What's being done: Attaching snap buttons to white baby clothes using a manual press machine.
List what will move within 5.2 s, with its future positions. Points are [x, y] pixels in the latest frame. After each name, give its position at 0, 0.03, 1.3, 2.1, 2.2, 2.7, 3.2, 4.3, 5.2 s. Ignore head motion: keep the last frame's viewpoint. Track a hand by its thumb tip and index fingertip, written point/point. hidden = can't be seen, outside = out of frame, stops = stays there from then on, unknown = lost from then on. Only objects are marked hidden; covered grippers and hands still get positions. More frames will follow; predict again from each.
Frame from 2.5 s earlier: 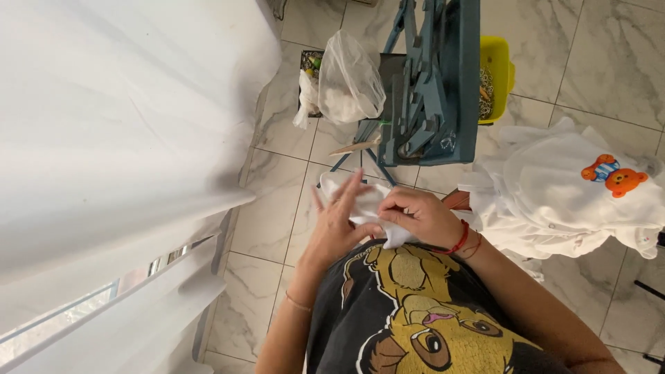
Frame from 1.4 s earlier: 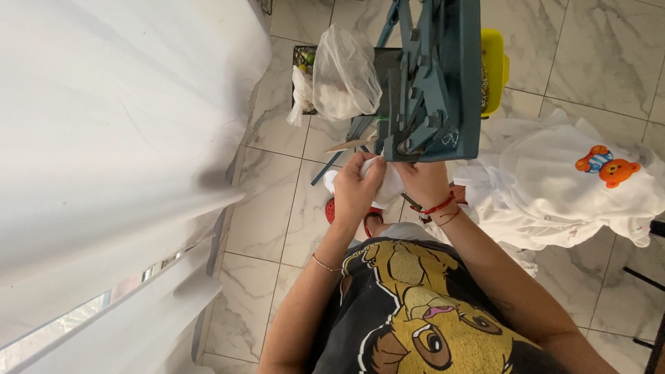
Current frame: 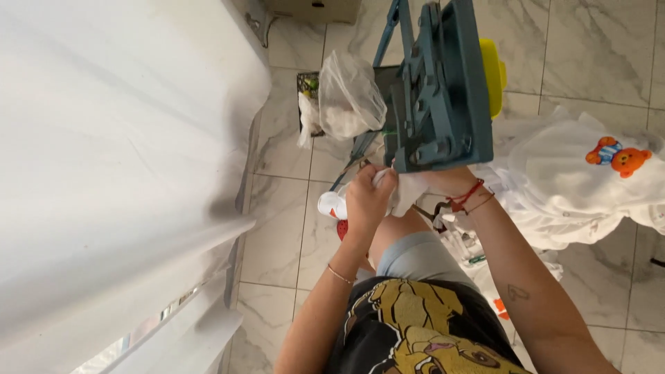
white baby shirt with orange and red bear print: [403, 193] [405, 193] [409, 220] [407, 215] [407, 213] [395, 215] [395, 209] [393, 213] [500, 230]
left hand: [392, 172]/[388, 175] [392, 173]/[389, 175] [402, 203]/[399, 198] [400, 207]/[389, 209] [398, 207]/[388, 209] [382, 209]/[378, 214] [383, 206]/[378, 211] [383, 210]/[376, 215] [469, 233]/[476, 178]
right hand: [418, 155]/[430, 145] [419, 155]/[432, 146] [456, 115]/[454, 112] [435, 66]/[438, 73] [435, 63]/[439, 72] [424, 120]/[432, 125] [414, 169]/[432, 188] [417, 143]/[428, 156] [512, 247]/[507, 215]

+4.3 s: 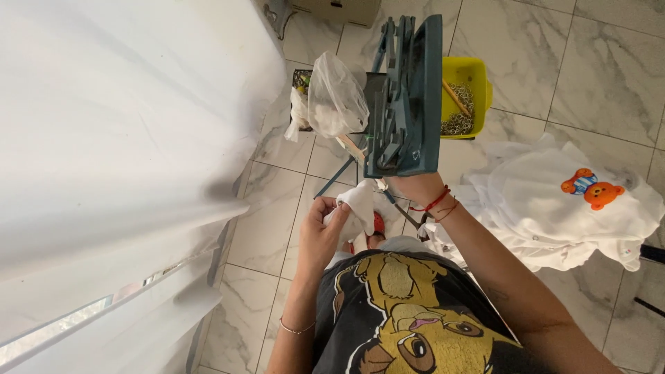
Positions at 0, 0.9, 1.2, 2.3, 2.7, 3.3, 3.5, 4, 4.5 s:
white baby shirt with orange and red bear print: [357, 210] [453, 238] [525, 265] [590, 213] [598, 213] [575, 209] [589, 202] [580, 202] [575, 194]
left hand: [348, 206]/[342, 209] [426, 238]/[438, 187] [469, 232]/[465, 220] [561, 244]/[544, 231] [567, 191]/[582, 178] [555, 281]/[568, 270] [569, 225]/[574, 223] [535, 194]/[528, 191] [537, 181]/[529, 176]
right hand: [392, 147]/[400, 161] [458, 255]/[460, 225] [574, 292]/[605, 284] [641, 262]/outside outside outside outside [644, 194]/outside [538, 194]/[544, 183]

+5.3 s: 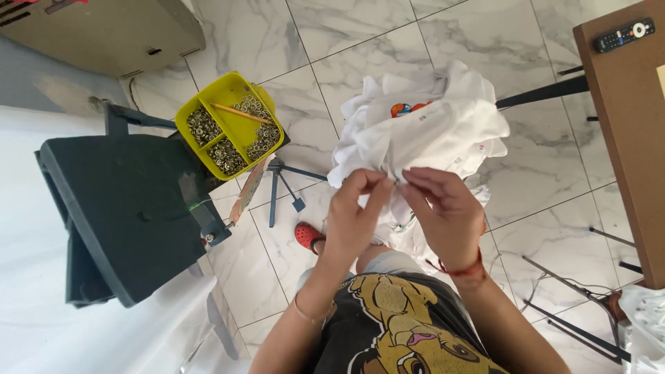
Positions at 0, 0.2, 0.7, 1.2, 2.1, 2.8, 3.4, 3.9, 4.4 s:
white baby shirt with orange and red bear print: [416, 148] [386, 185] [229, 280] [197, 309] [218, 277] [214, 251] [222, 247] [210, 277] [209, 289]
left hand: [388, 180]/[389, 185] [352, 225]/[352, 226] [240, 312]/[258, 296] [196, 335]/[209, 326] [193, 254]/[201, 250] [192, 249]/[201, 247] [200, 246]/[206, 248] [201, 278]/[204, 271] [223, 288]/[221, 284]
right hand: [403, 187]/[412, 169] [387, 224]/[394, 205] [277, 302]/[272, 288] [229, 318]/[224, 308] [201, 245]/[214, 244] [212, 236]/[231, 233] [214, 229]/[240, 228] [203, 270]/[208, 267] [209, 121]/[208, 118]

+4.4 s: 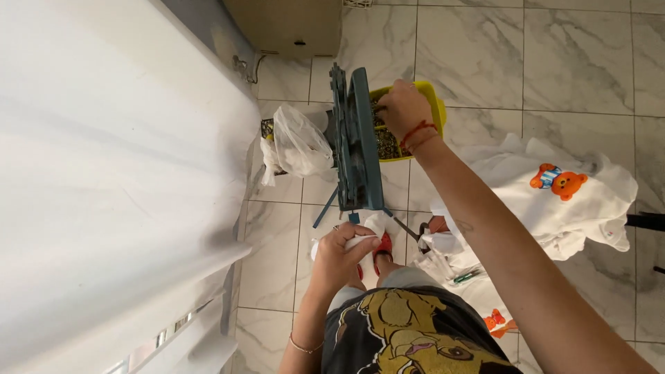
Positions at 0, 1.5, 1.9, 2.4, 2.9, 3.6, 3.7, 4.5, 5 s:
white baby shirt with orange and red bear print: [364, 237] [351, 240] [344, 241] [347, 244] [341, 243] [357, 246] [382, 237] [576, 248] [540, 226]
left hand: [379, 241]/[373, 238] [368, 250]/[363, 248] [362, 252]/[357, 250] [363, 255]/[359, 252] [361, 260]/[357, 258] [380, 259]/[379, 258] [396, 265]/[386, 255] [596, 205]/[611, 191] [547, 187]/[543, 174]
right hand: [382, 110]/[382, 108] [404, 141]/[401, 138] [410, 138]/[409, 138] [408, 138]/[409, 135] [356, 185]/[354, 178] [372, 273]/[372, 250] [396, 262]/[406, 262] outside [632, 233]/[636, 219]

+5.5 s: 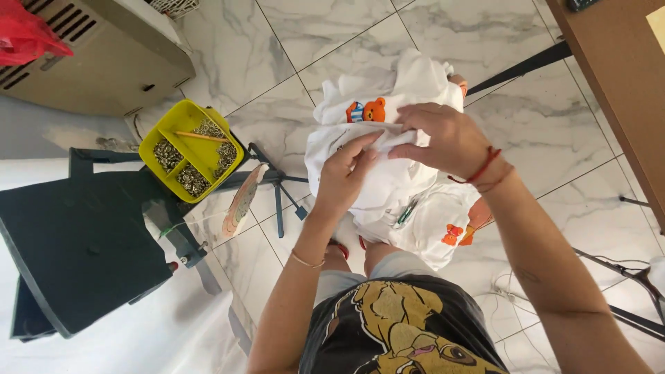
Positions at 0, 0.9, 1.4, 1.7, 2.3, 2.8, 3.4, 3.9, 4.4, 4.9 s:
white baby shirt with orange and red bear print: [374, 166] [383, 149] [373, 149] [369, 150] [355, 154] [374, 157] [368, 157] [376, 150] [388, 138] [382, 138]
left hand: [375, 152]/[381, 138] [358, 164]/[352, 143] [303, 174]/[299, 180] [303, 167]/[316, 178] [368, 231]/[371, 229] [344, 171]/[330, 156] [294, 162]/[297, 146] [341, 115]/[328, 111] [408, 157]/[406, 152] [412, 158]/[407, 143]
right hand: [389, 151]/[408, 132] [438, 135]/[440, 133] [422, 178]/[428, 159] [352, 186]/[350, 175] [379, 159]/[366, 167] [392, 171]/[399, 146] [417, 152]/[419, 146] [422, 179]/[421, 165] [432, 146]/[428, 138] [426, 148]/[416, 144]

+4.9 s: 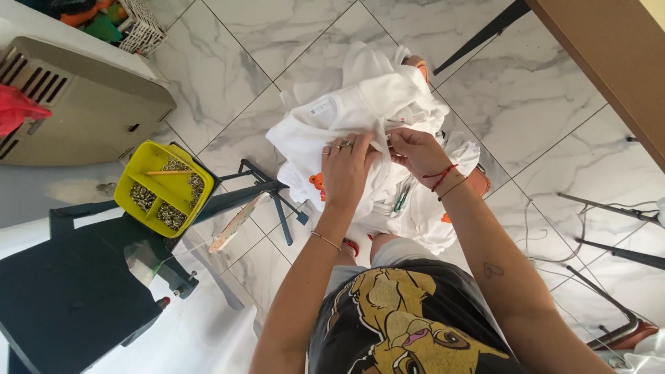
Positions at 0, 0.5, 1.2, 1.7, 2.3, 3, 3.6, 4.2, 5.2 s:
left hand: [377, 150]/[369, 136] [377, 155]/[369, 140] [387, 149]/[374, 138] [367, 152]/[362, 147] [391, 151]/[370, 142] [375, 152]/[375, 141] [291, 122]/[283, 122] [361, 139]/[365, 134] [376, 143]/[369, 143]
right hand: [390, 136]/[380, 134] [382, 145]/[379, 140] [378, 142]/[381, 142] [384, 136]/[385, 139] [387, 136]/[388, 140] [378, 151]/[390, 131] [376, 149]/[383, 143] [372, 147]/[377, 136] [381, 139]/[382, 138]

